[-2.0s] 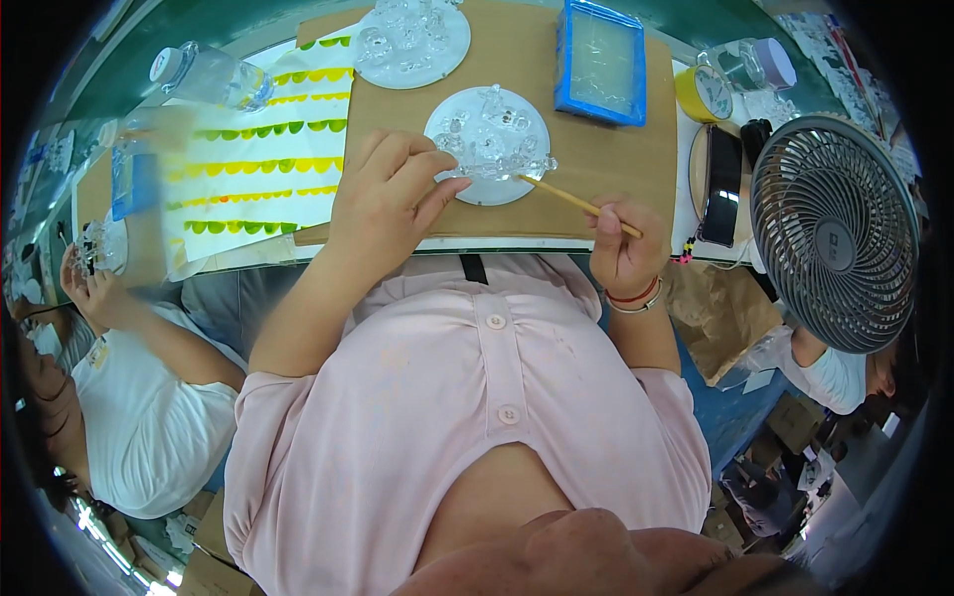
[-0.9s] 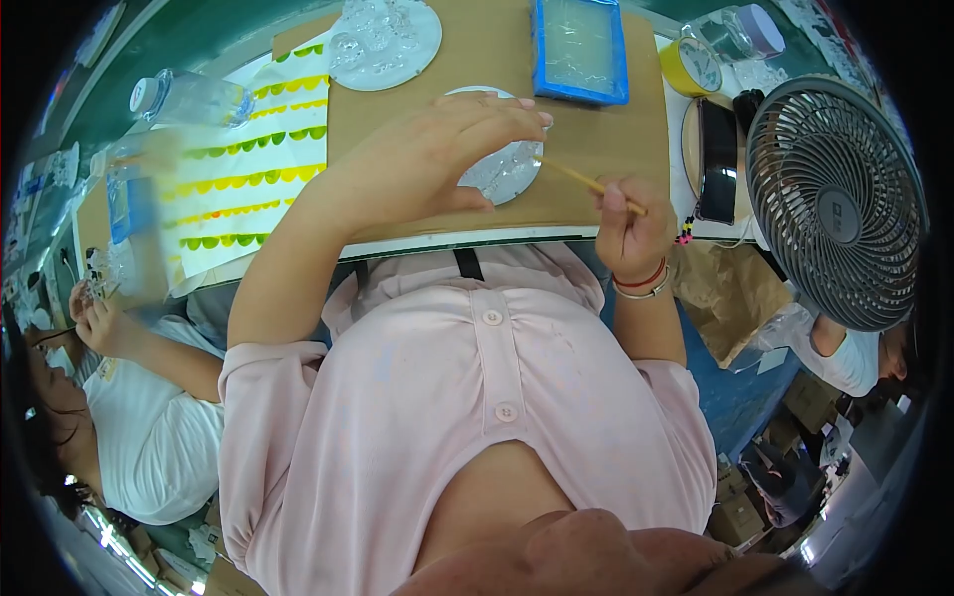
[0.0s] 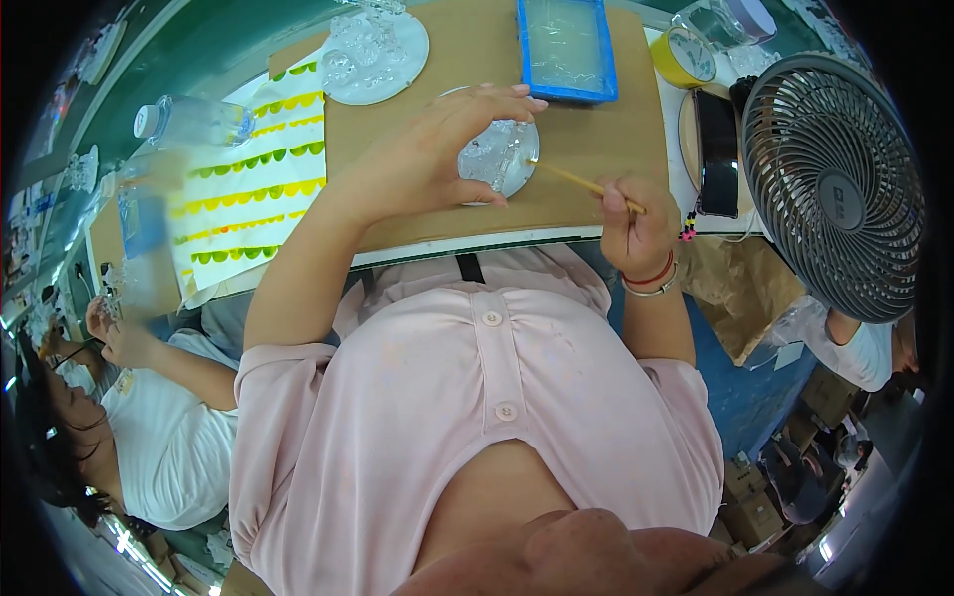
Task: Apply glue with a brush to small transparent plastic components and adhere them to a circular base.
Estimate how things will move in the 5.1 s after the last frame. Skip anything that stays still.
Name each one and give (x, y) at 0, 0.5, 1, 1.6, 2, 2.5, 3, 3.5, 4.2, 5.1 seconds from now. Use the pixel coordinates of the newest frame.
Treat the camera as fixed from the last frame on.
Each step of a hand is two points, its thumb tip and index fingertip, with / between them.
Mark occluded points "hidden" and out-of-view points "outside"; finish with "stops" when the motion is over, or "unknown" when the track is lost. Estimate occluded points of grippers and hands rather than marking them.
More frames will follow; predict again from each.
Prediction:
wooden glue brush: (587, 185) (594, 184) (571, 200) (589, 201) (525, 233) (596, 191) (632, 232) (656, 211) (613, 93) (647, 108)
round base with clear plastic ornament: (490, 148) (498, 147) (483, 144) (486, 152) (487, 152) (486, 153) (451, 250) outside outside outside
round base with clear plastic ornament: (373, 54) (373, 54) (373, 54) (373, 54) (373, 54) (373, 54) (373, 54) (373, 54) (373, 54) (440, 139)
left hand: (496, 193)/(531, 117) (511, 184)/(540, 105) (480, 154)/(493, 78) (486, 183)/(504, 164) (490, 184)/(497, 173) (488, 182)/(495, 173) (479, 172)/(484, 155) outside (363, 9)/outside (398, 129)/(389, 104)
right hand: (606, 184)/(614, 178) (607, 183)/(612, 179) (577, 204)/(587, 202) (607, 204)/(610, 202) (548, 247)/(554, 248) (615, 197)/(621, 195) (751, 296)/(741, 277) (727, 279)/(726, 245) (645, 103)/(644, 96) (697, 124)/(695, 115)

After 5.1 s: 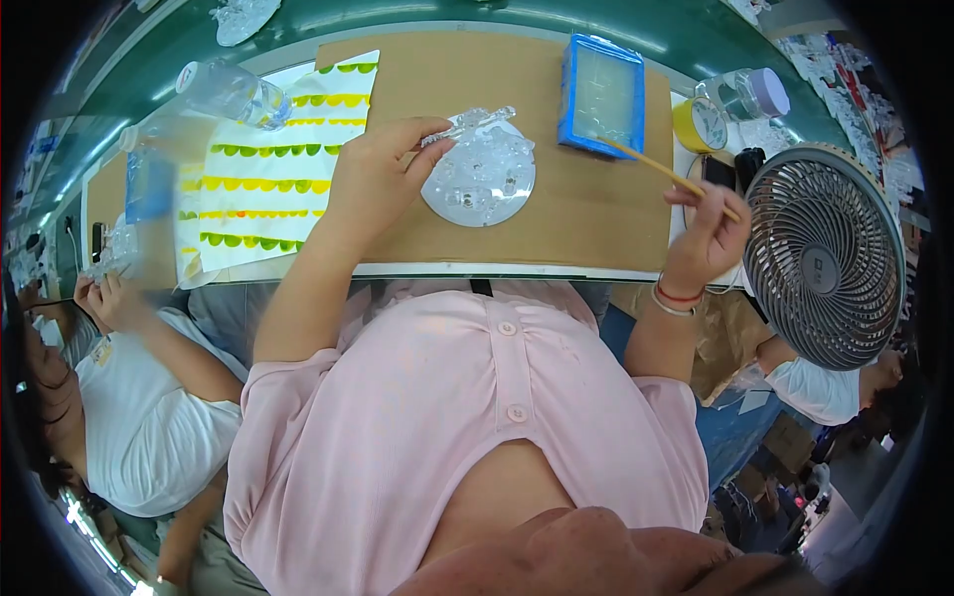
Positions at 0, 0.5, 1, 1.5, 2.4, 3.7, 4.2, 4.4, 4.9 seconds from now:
wooden glue brush: (668, 174) (550, 231) (527, 214) (544, 198) (529, 169) (476, 189) (520, 182) (541, 189) (549, 180)
round base with clear plastic ornament: (246, 16) (246, 16) hidden hidden (395, 84) stops
left hand: (444, 152)/(440, 126) (432, 157)/(427, 131) outside outside (416, 7)/(401, 9) (452, 144)/(452, 125) (450, 146)/(450, 131) stops
right hand: (708, 194)/(706, 186) (569, 242)/(576, 233) (543, 220)/(547, 212) (566, 204)/(565, 199) (552, 181)/(552, 167) (492, 206)/(491, 200) (538, 179)/(544, 178) (567, 187)/(571, 186) (569, 182)/(572, 175)

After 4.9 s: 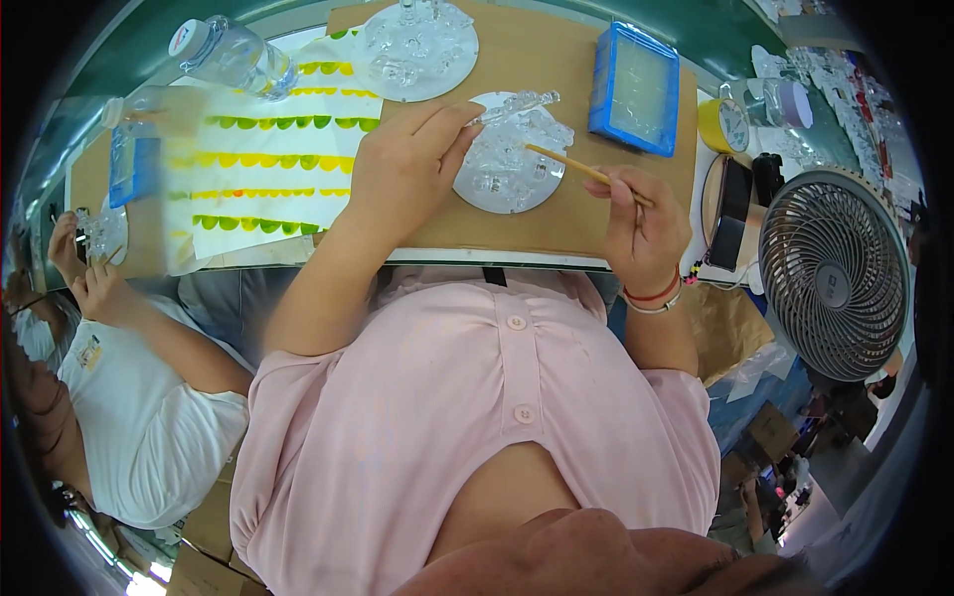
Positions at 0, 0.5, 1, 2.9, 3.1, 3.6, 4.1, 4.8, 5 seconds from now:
wooden glue brush: (589, 173) (520, 143) (553, 193) (632, 157) (625, 180) (622, 200) (588, 203) (612, 215) (617, 195)
left hand: (476, 128)/(477, 111) (478, 129)/(481, 111) (474, 128)/(477, 114) (472, 126)/(475, 112) (467, 127)/(470, 111) (465, 137)/(462, 122) (470, 168)/(524, 73) (473, 163)/(512, 98) (501, 161)/(511, 93)
right hand: (610, 177)/(613, 170) (527, 143)/(534, 136) (569, 209)/(575, 202) (663, 155)/(655, 154) (656, 181)/(650, 176) (652, 205)/(648, 199) (611, 220)/(612, 214) (632, 227)/(632, 218) (640, 211)/(641, 202)

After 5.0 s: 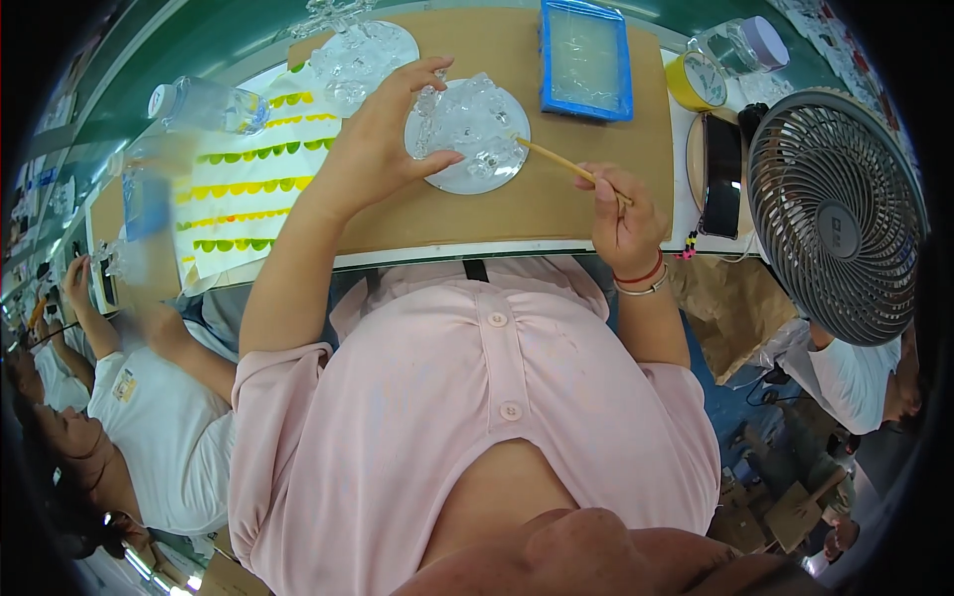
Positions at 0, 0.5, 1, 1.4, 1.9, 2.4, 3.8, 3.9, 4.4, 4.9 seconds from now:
wooden glue brush: (574, 168) (578, 184) (574, 210) (647, 118) (613, 170) (596, 143) (589, 206) (594, 194) (576, 209) (552, 213)
round base with clear plastic ornament: (468, 136) (467, 138) (468, 148) (468, 146) (470, 144) (471, 146) (478, 143) (477, 142) (476, 148) (479, 152)
left hand: (451, 155)/(442, 89) (435, 167)/(446, 90) (450, 178)/(440, 114) (457, 186)/(436, 112) (469, 198)/(442, 115) (471, 199)/(443, 115) (488, 188)/(446, 111) (463, 174)/(436, 106) (435, 160)/(434, 133) (453, 172)/(449, 154)
right hand: (602, 181)/(601, 171) (598, 189)/(601, 186) (603, 218)/(603, 209) (679, 127)/(677, 121) (660, 179)/(655, 171) (628, 147)/(621, 143) (623, 213)/(619, 205) (625, 207)/(621, 200) (609, 214)/(606, 209) (581, 227)/(581, 218)

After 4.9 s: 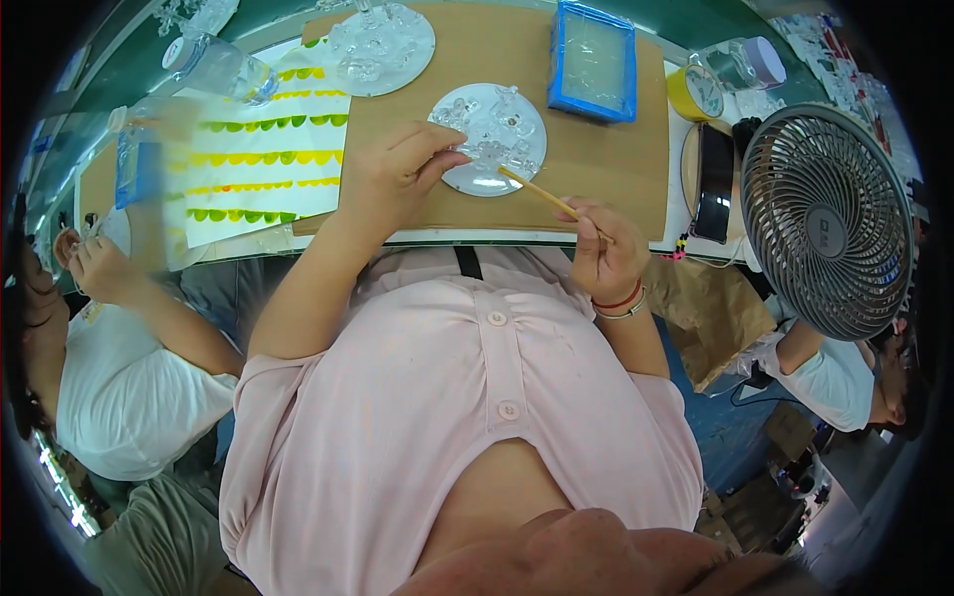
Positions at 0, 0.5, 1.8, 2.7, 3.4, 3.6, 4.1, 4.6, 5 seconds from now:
wooden glue brush: (556, 203) (576, 205) (659, 119) (585, 157) (591, 139) (579, 172) (592, 170) (569, 195) (593, 176)
round base with clear plastic ornament: (489, 139) (494, 139) (471, 119) (478, 123) (481, 127) (480, 130) (491, 133) stops
left hand: (460, 157)/(460, 138) (470, 163)/(466, 146) (486, 185)/(463, 130) (451, 162)/(454, 138) (456, 165)/(457, 144) (466, 170)/(464, 149) (485, 169)/(483, 149) stops
right hand: (583, 217)/(584, 208) (609, 211)/(606, 206) (698, 136)/(690, 129) (615, 148)/(608, 146) (617, 139)/(610, 137) (609, 162)/(606, 160) (615, 178)/(610, 171) (593, 196)/(593, 193) (619, 180)/(616, 174)

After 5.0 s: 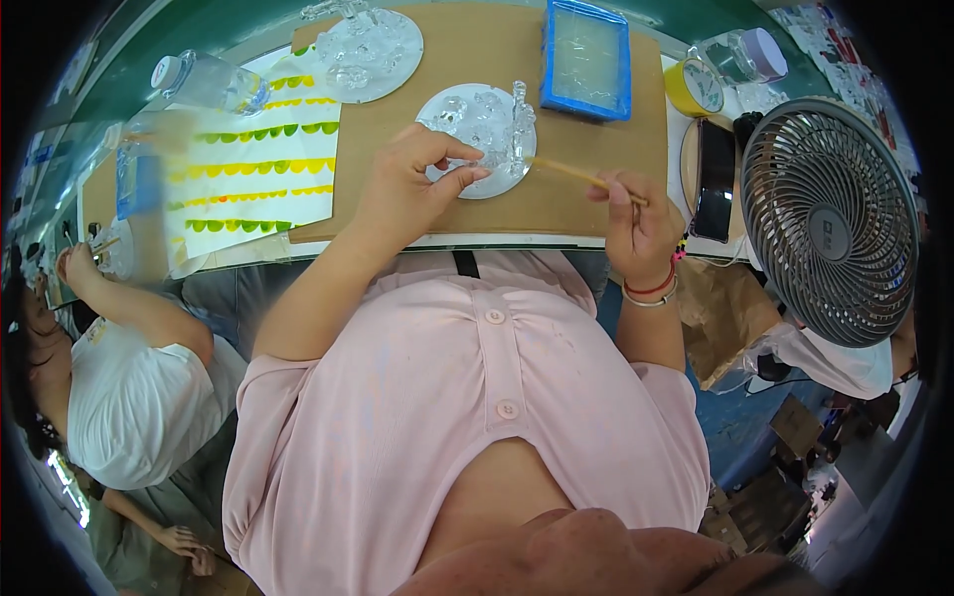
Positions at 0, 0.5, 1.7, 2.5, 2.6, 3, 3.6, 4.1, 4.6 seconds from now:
wooden glue brush: (587, 177) (551, 215) (654, 144) (618, 109) (627, 118) (666, 147) (640, 110) (624, 88) (623, 82)
round base with clear plastic ornament: (477, 140) (479, 141) outside outside stops
round base with clear plastic ornament: (367, 54) (367, 54) (367, 54) (367, 54) (367, 54) (367, 54) (451, 128) (456, 139) (458, 141)
left hand: (483, 175)/(476, 158) (488, 178)/(484, 158) outside (486, 118)/(497, 111) (470, 86)/(492, 78) outside (423, 65)/(441, 42) (422, 108)/(417, 81) (412, 110)/(407, 92)
right hand: (614, 181)/(611, 174) (576, 218)/(574, 217) (705, 218)/(701, 186) (631, 172)/(642, 149) (637, 175)/(644, 153) (699, 200)/(698, 175) (675, 115)/(670, 114) (652, 71)/(655, 79) (655, 62)/(655, 73)

